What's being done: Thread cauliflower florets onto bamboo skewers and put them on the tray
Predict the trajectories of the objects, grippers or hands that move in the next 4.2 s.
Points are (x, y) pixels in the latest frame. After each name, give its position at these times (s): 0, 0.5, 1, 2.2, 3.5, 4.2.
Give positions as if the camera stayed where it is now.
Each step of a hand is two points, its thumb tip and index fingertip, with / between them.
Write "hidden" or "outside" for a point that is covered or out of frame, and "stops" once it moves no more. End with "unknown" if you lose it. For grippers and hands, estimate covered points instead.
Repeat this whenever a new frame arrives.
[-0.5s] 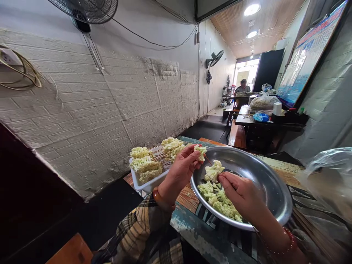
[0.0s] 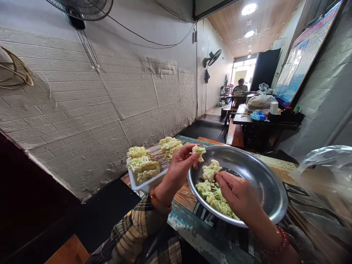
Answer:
bamboo skewer with cauliflower florets: (211, 170) (213, 169) (213, 168) (216, 162) (210, 156) (214, 160)
cauliflower floret: (199, 153) (203, 154) (204, 153) (209, 152) (203, 146) (207, 152)
left hand: (201, 154)/(200, 148) (203, 149)/(204, 145) (205, 154)/(200, 147) (213, 153)/(213, 149) (212, 148)/(206, 149) (215, 150)/(211, 153)
right hand: (217, 177)/(221, 192) (219, 174)/(223, 189) (219, 175)/(222, 190) (222, 171)/(221, 183) (218, 170)/(215, 183) (221, 175)/(213, 168)

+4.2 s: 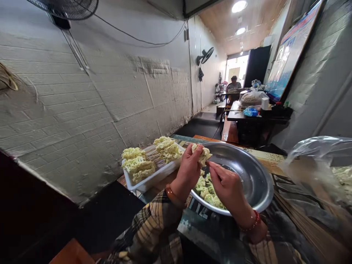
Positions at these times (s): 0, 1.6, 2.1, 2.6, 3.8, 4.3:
bamboo skewer with cauliflower florets: (203, 156) (209, 152) (207, 154) hidden (197, 165) (197, 166)
small cauliflower floret: hidden hidden (194, 152) (188, 150) stops
left hand: (204, 147)/(200, 150) (209, 165)/(206, 164) (195, 152)/(195, 151) (190, 151)/(186, 151) (185, 149)/(185, 150) (187, 150)/(187, 153)
right hand: (211, 170)/(203, 165) (216, 160)/(210, 164) (212, 163)/(208, 165) unknown

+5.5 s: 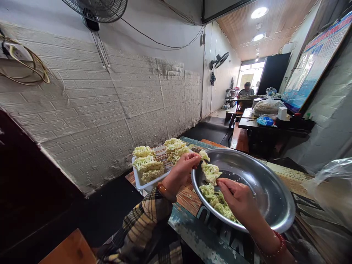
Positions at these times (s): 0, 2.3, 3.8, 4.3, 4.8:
bamboo skewer with cauliflower florets: (211, 173) hidden (267, 170) stops
small cauliflower floret: (204, 156) hidden (269, 159) stops
left hand: (204, 160)/(200, 166) (211, 165)/(211, 167) (235, 179)/(235, 182) (231, 192)/(248, 196) (229, 178)/(231, 181)

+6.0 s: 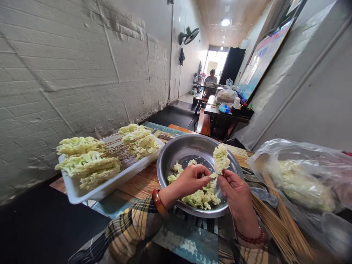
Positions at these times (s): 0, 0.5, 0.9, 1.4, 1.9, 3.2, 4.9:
bamboo skewer with cauliflower florets: (221, 159) (220, 164) (209, 167) (189, 205) (188, 210) (184, 215) (175, 205)
small cauliflower floret: (222, 149) (221, 152) (209, 156) hidden hidden hidden hidden
slender cauliflower floret: hidden hidden (184, 166) (175, 174) (174, 183) (174, 188) (172, 186)
left hand: (215, 178)/(211, 182) (201, 174)/(202, 181) (187, 167)/(190, 167) (174, 177)/(176, 173) (168, 190)/(174, 185) (167, 201)/(172, 199) (169, 187)/(168, 187)
right hand: (218, 176)/(217, 173) (216, 182)/(215, 177) (207, 186)/(208, 184) (186, 226)/(190, 241) (185, 235)/(185, 240) (188, 242)/(188, 238) (180, 221)/(180, 238)

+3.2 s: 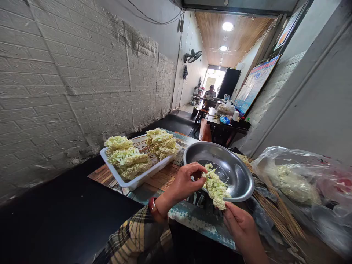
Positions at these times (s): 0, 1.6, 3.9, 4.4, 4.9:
bamboo skewer with cauliflower florets: (216, 190) (208, 184) (143, 127) (129, 132) (152, 136)
left hand: (204, 179)/(208, 177) (205, 169)/(203, 171) (120, 143)/(123, 146) (99, 148)/(104, 153) (133, 167)/(138, 172)
right hand: (222, 208)/(217, 211) (213, 196)/(211, 210) unknown

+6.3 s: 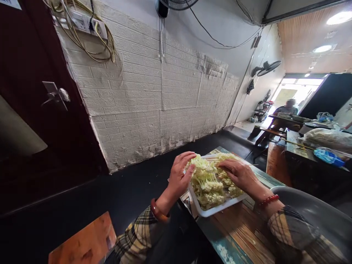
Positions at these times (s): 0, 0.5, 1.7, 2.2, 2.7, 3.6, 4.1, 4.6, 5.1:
bamboo skewer with cauliflower florets: (201, 168) (208, 170) hidden hidden hidden hidden hidden hidden hidden
left hand: (193, 165)/(198, 158) (205, 176)/(207, 166) outside/(307, 247) outside/(296, 260) (293, 257)/(281, 244) (350, 263)/(345, 263) outside (327, 262)/outside (322, 259)/(317, 262)
right hand: (223, 168)/(217, 170) (226, 170)/(219, 170) outside outside unknown

